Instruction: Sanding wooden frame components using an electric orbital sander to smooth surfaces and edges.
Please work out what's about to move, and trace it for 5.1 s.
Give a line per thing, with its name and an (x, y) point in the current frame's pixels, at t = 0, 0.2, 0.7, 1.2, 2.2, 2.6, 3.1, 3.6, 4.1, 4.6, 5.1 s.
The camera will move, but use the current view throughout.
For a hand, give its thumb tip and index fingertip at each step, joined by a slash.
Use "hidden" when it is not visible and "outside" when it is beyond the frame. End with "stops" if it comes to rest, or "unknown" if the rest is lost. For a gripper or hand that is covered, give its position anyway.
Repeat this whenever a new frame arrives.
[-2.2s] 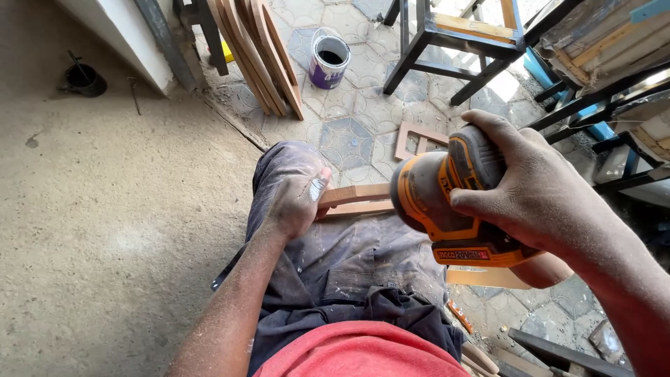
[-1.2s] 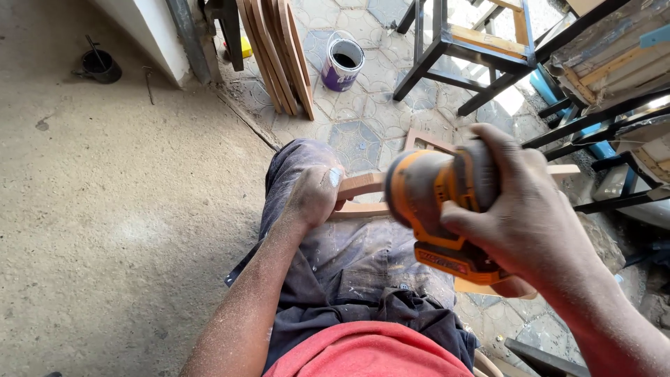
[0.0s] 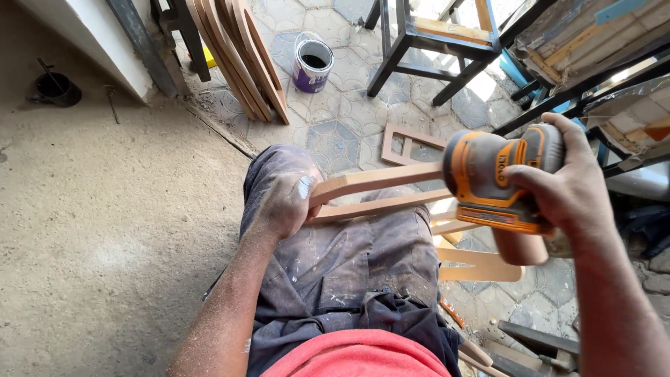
orange and grey orbital sander: (498, 178) (485, 179) (402, 182) (442, 184) (488, 187) (503, 232) (543, 309) (510, 284) (511, 286) (499, 247) (510, 297)
wooden frame with a rounded end: (403, 176) (399, 185) (333, 200) (363, 193) (377, 196) (414, 186) (420, 193) (424, 189) (419, 186) (421, 187) (424, 187)
left hand: (308, 182)/(318, 203) (316, 179)/(322, 211) (308, 186)/(316, 220) (307, 188)/(324, 211) (311, 203)/(332, 224) (383, 274)/(379, 248) (436, 303)/(418, 269) (426, 310)/(420, 277) (425, 311)/(419, 278) (422, 312)/(421, 273) (424, 311)/(421, 272)
right hand: (509, 177)/(546, 115) (490, 171)/(508, 105) (408, 183)/(400, 87) (449, 181)/(457, 98) (493, 191)/(547, 107) (532, 236)/(553, 182) (574, 320)/(585, 267) (538, 287)/(530, 248) (540, 284)/(521, 241) (522, 240)/(511, 199) (535, 295)/(528, 251)

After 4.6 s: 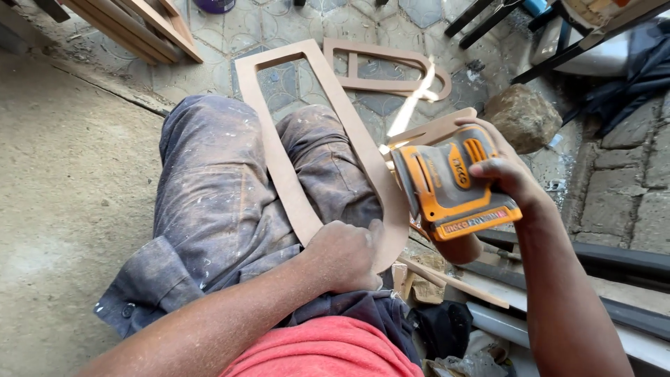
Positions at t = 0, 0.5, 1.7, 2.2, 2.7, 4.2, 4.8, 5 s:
orange and grey orbital sander: (450, 183) (465, 237) (458, 251) (445, 197) (445, 199) (444, 191) (456, 233) (444, 180)
left hand: (372, 275)/(369, 228) (374, 273)/(370, 227) (385, 236)/(366, 240) (381, 240)/(366, 240) (379, 237)/(367, 239) (376, 238)/(363, 239) stops
right hand: (474, 174)/(461, 121) (489, 235)/(483, 179) (487, 256)/(484, 192) (474, 191)/(456, 147) (469, 188)/(455, 147) (465, 187)/(455, 136) (479, 236)/(480, 176) (466, 175)/(453, 124)

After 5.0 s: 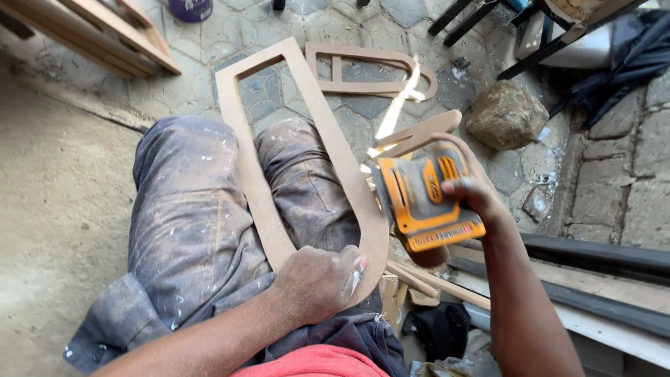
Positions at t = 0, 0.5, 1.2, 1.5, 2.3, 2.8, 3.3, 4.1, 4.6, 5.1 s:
orange and grey orbital sander: (427, 196) (441, 212) (439, 206) (402, 139) (437, 255) (403, 194) (436, 270) (428, 220) (433, 232) (442, 274)
wooden frame with a rounded end: (335, 141) (340, 135) (345, 140) (337, 131) (350, 141) (338, 132) (341, 140) (337, 148) (329, 143) (330, 147)
left hand: (362, 262)/(345, 267) (360, 264)/(352, 264) (366, 270)/(351, 270) (365, 270)/(349, 271) (357, 265)/(339, 273) (345, 255)/(337, 266) (353, 264)/(333, 273) (361, 265)/(340, 271) (355, 263)/(343, 268) (360, 263)/(341, 270)
right hand: (449, 193)/(435, 137) (466, 218)/(460, 149) (455, 208)/(434, 142) (415, 130)/(387, 77) (464, 266)/(465, 192) (433, 185)/(416, 132) (464, 277)/(463, 204) (456, 219)/(440, 163) (451, 229)/(443, 175) (465, 276)/(467, 209)

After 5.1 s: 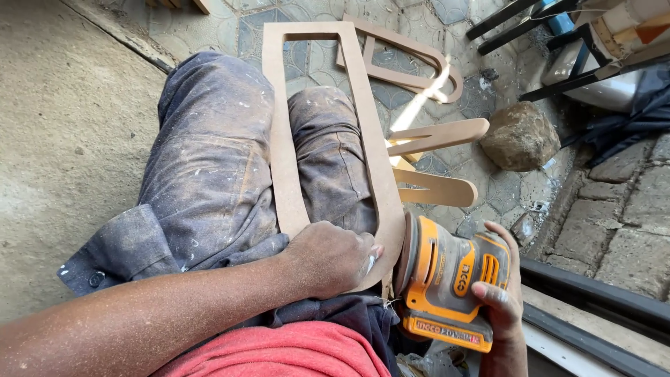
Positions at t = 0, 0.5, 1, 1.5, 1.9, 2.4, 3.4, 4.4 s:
orange and grey orbital sander: (452, 281) (443, 204) (458, 292) (470, 180) (472, 265) (456, 190) (462, 210) (453, 250)
wooden frame with a rounded end: (371, 131) (375, 127) (380, 132) (390, 128) (396, 122) (374, 119) (371, 142) (372, 144)
left hand: (377, 253)/(354, 257) (373, 258)/(352, 259) (375, 251)/(352, 255) (362, 259)/(355, 254) (371, 249)/(369, 248) (346, 199)/(331, 232) (356, 221)/(336, 248) (364, 232)/(351, 248)
right hand: (479, 287)/(488, 222) (469, 209)/(467, 150) (480, 321)/(503, 238) (485, 181)/(474, 106) (492, 292)/(482, 188) (486, 212)/(518, 122) (479, 223)/(511, 136) (468, 269)/(502, 174)

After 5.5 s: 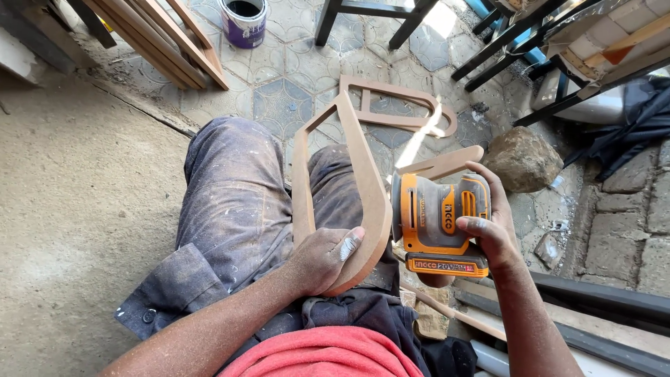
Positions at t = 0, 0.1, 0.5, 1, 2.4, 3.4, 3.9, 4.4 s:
orange and grey orbital sander: (440, 220) (443, 220) (448, 247) (452, 218) (422, 212) (421, 276) (452, 235) (453, 229)
wooden frame with a rounded end: (361, 159) (361, 160) (357, 159) (363, 165) (362, 156) (364, 161) (373, 160) (379, 149)
left hand: (360, 228)/(352, 261) (362, 230)/(352, 262) (355, 217)/(355, 257) (362, 236)/(356, 258) (361, 268)/(358, 272) (357, 233)/(366, 237) (365, 227)/(368, 241) (363, 212)/(361, 233)
right hand: (458, 222)/(470, 160) (464, 221)/(476, 162) (461, 264)/(483, 180) (469, 225)/(489, 153) (428, 217)/(410, 154) (440, 311)/(443, 220) (464, 255)/(484, 170) (463, 262)/(507, 185)

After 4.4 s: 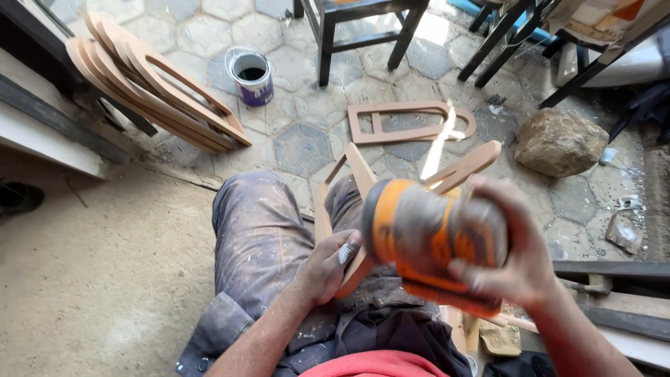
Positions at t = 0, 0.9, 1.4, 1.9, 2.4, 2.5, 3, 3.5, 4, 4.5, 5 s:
orange and grey orbital sander: (434, 239) (419, 253) (444, 227) (470, 220) (461, 280) (458, 280) (469, 211) (464, 271) (437, 182) (405, 197) (445, 258)
wooden frame with a rounded end: (360, 176) (357, 170) (367, 194) (368, 178) (361, 175) (358, 171) (348, 166) (349, 166) (334, 166) (326, 171) (345, 166)
left hand: (357, 237)/(362, 257) (353, 182)/(359, 211) (371, 190)/(369, 221) (384, 212)/(393, 224) (401, 202)/(404, 216) (399, 198)/(397, 212) (395, 207)/(388, 227) (397, 204)/(392, 220) (352, 178)/(402, 210) (335, 182)/(391, 204) (383, 198)/(381, 225)
right hand: (454, 269)/(474, 186) (426, 295)/(463, 200) (450, 247)/(484, 156) (486, 230)/(505, 148) (480, 306)/(486, 228) (477, 308)/(482, 229) (478, 215)/(484, 147) (484, 302)/(489, 222) (451, 183)/(410, 125) (424, 210)/(370, 153) (469, 296)/(468, 211)

